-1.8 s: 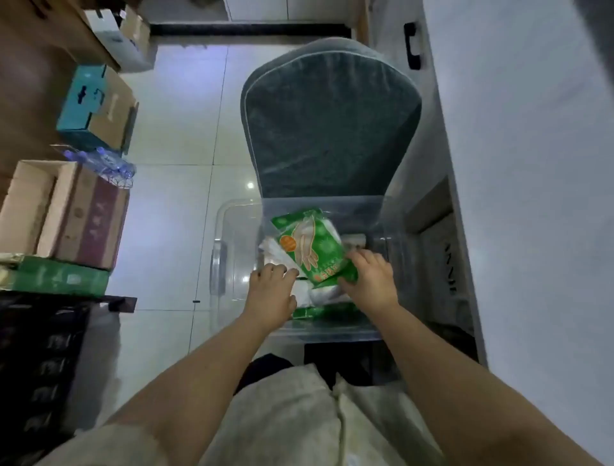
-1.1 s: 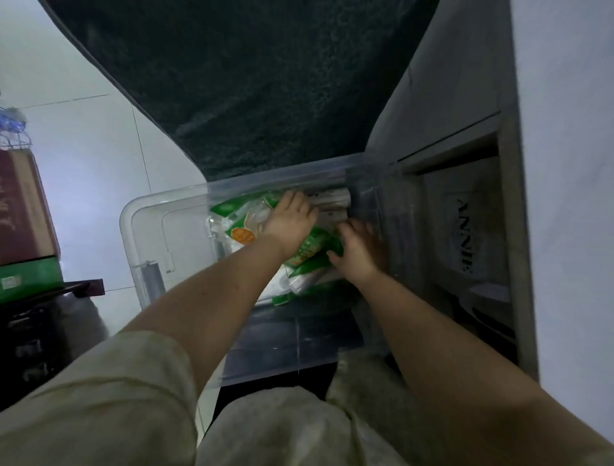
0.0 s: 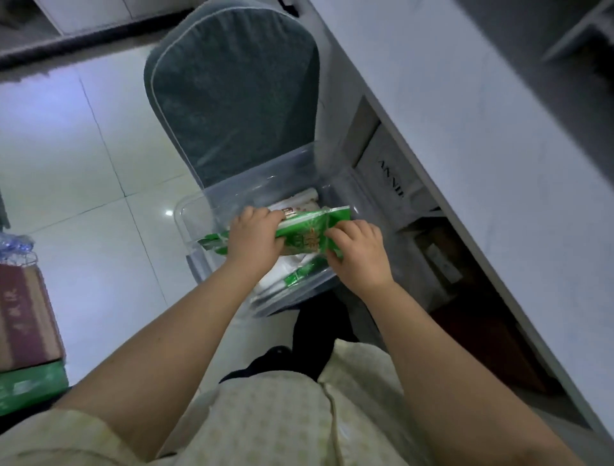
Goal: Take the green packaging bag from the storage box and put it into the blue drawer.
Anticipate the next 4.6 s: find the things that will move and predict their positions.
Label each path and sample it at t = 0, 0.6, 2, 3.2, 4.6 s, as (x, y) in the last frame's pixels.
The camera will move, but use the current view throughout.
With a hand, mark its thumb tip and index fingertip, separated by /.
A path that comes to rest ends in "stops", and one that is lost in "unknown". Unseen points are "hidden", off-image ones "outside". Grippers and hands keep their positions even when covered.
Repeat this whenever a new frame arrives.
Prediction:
green glove packet: (286, 233) (551, 351) outside outside outside
left hand: (281, 237)/(283, 218) (559, 384)/(604, 362) outside outside outside
right hand: (332, 253)/(331, 238) (588, 451)/(607, 443) outside outside outside

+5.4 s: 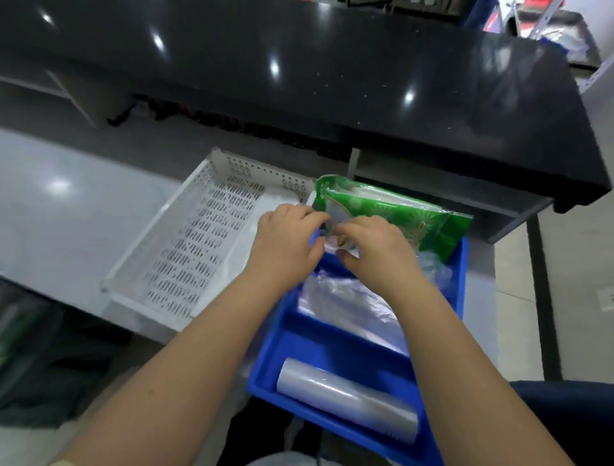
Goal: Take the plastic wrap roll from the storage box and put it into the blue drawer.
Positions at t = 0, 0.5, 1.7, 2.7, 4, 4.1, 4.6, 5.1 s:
plastic wrap roll with fruit label: hidden hidden outside outside outside (18, 285) (272, 317) (380, 302)
white labelled plastic wrap roll: hidden hidden outside outside outside (39, 378) (282, 387) (350, 357)
crumpled clear plastic gloves: (403, 261) hidden hidden hidden (388, 253) stops
left hand: (319, 239)/(325, 218) outside outside outside outside (14, 307)/(17, 262) (248, 321)/(270, 284) (350, 305)/(373, 275)
right hand: (341, 251)/(334, 231) (13, 297)/outside outside outside outside (30, 412)/(20, 365) (266, 402)/(277, 364) (342, 371)/(350, 337)

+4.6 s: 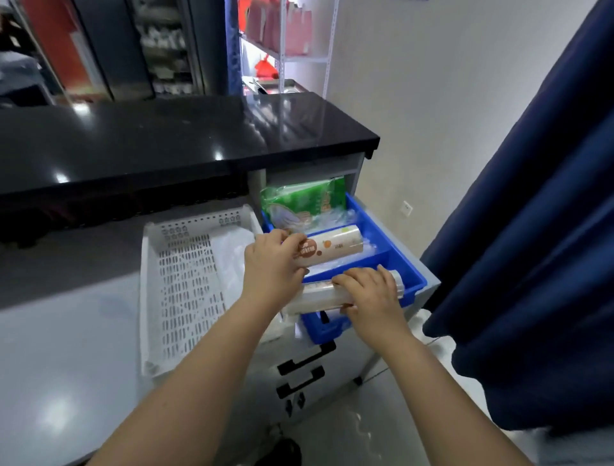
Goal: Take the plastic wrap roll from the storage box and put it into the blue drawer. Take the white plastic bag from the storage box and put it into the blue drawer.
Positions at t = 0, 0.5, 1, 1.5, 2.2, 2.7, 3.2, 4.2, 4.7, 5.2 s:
plastic wrap roll with fruit label: (319, 248) (347, 224) (337, 231) (327, 242) (362, 257) (374, 290) (353, 294) stops
plain cling film roll: (359, 300) (359, 300) (359, 300) (363, 294) (388, 216) (375, 252) (363, 278) hidden hidden hidden
left hand: (303, 270)/(302, 238) (332, 244)/(332, 220) (323, 258)/(315, 233) (312, 271)/(303, 245) (346, 280)/(336, 254) (341, 291)/(328, 271) (300, 305)/(288, 286) unknown
right hand: (343, 308)/(334, 278) (355, 281)/(344, 261) (354, 302)/(341, 288) (357, 302)/(343, 285) (381, 227)/(374, 206) (368, 262)/(356, 239) (332, 291)/(316, 270) unknown

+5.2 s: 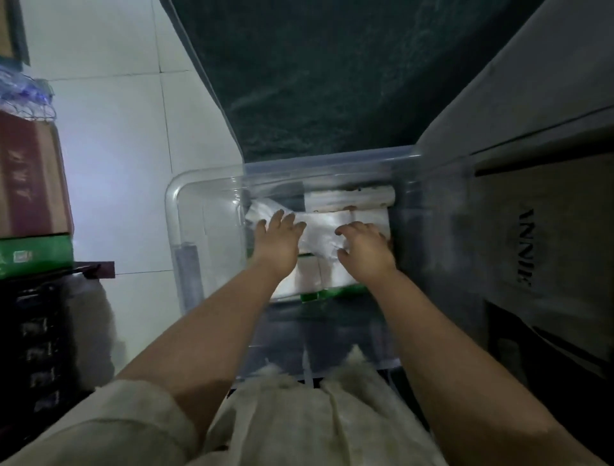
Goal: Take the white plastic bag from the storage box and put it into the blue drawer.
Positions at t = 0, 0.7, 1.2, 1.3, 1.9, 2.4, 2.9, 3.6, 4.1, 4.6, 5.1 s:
rolled bundle of white plastic bags: (302, 229) (303, 242) (313, 246) (312, 247) (380, 404) hidden hidden outside outside outside outside
left hand: (287, 244)/(300, 219) (316, 240)/(301, 219) (305, 253)/(310, 235) (307, 254)/(313, 236) (369, 404)/(397, 388) unknown
right hand: (342, 249)/(337, 230) (341, 239)/(334, 225) (361, 256)/(352, 241) (370, 264)/(359, 249) outside/(451, 463) outside outside outside outside outside outside

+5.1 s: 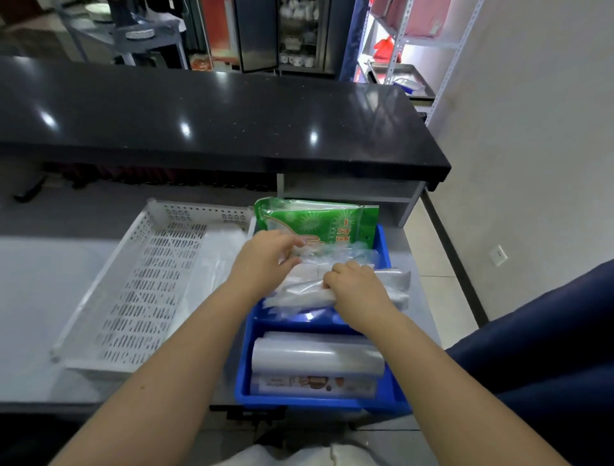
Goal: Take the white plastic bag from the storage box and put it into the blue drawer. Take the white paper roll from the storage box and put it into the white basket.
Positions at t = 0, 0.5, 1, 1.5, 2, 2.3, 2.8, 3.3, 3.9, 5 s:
stack of clear plastic bags: (338, 290) (317, 300) (330, 300) stops
left hand: (301, 260)/(301, 245) (292, 294)/(299, 279) (18, 371)/(13, 343) outside outside outside outside outside outside outside
right hand: (341, 294)/(327, 283) (313, 298)/(309, 275) (82, 349)/(60, 333) outside outside outside outside outside outside outside

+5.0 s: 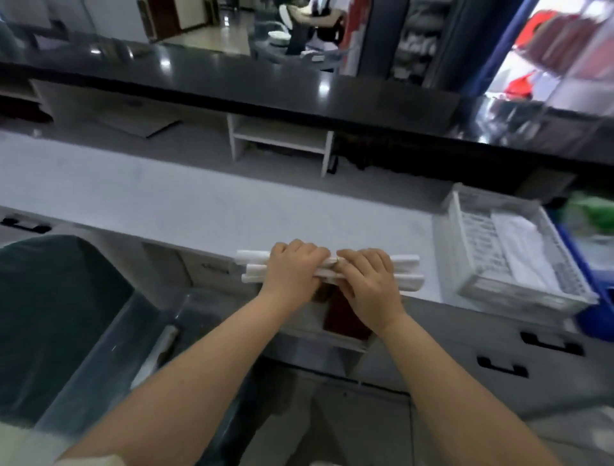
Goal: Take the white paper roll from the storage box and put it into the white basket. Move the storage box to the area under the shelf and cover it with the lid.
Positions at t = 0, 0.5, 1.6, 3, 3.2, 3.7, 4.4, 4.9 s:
flat banded white bag bundle: (328, 259) (523, 214) (472, 241) hidden hidden hidden hidden hidden
flat banded white bag bundle: (332, 278) (548, 232) (476, 245) hidden hidden hidden hidden hidden
clear plastic storage box: (153, 375) (153, 375) (153, 375) (153, 375) (153, 375) (153, 375) (159, 386) (168, 394)
left hand: (314, 280)/(320, 264) (539, 227)/(540, 222) (464, 211)/(461, 204) (169, 465)/(168, 430) outside/(127, 436) (124, 433)/(135, 405) (54, 418)/(73, 380) (22, 457)/(75, 400)
right hand: (340, 270)/(339, 263) (603, 257)/(609, 244) (487, 230)/(489, 226) (214, 448)/(198, 414) (177, 463)/(168, 428) (166, 429)/(165, 386) outside/(197, 426) outside/(195, 452)

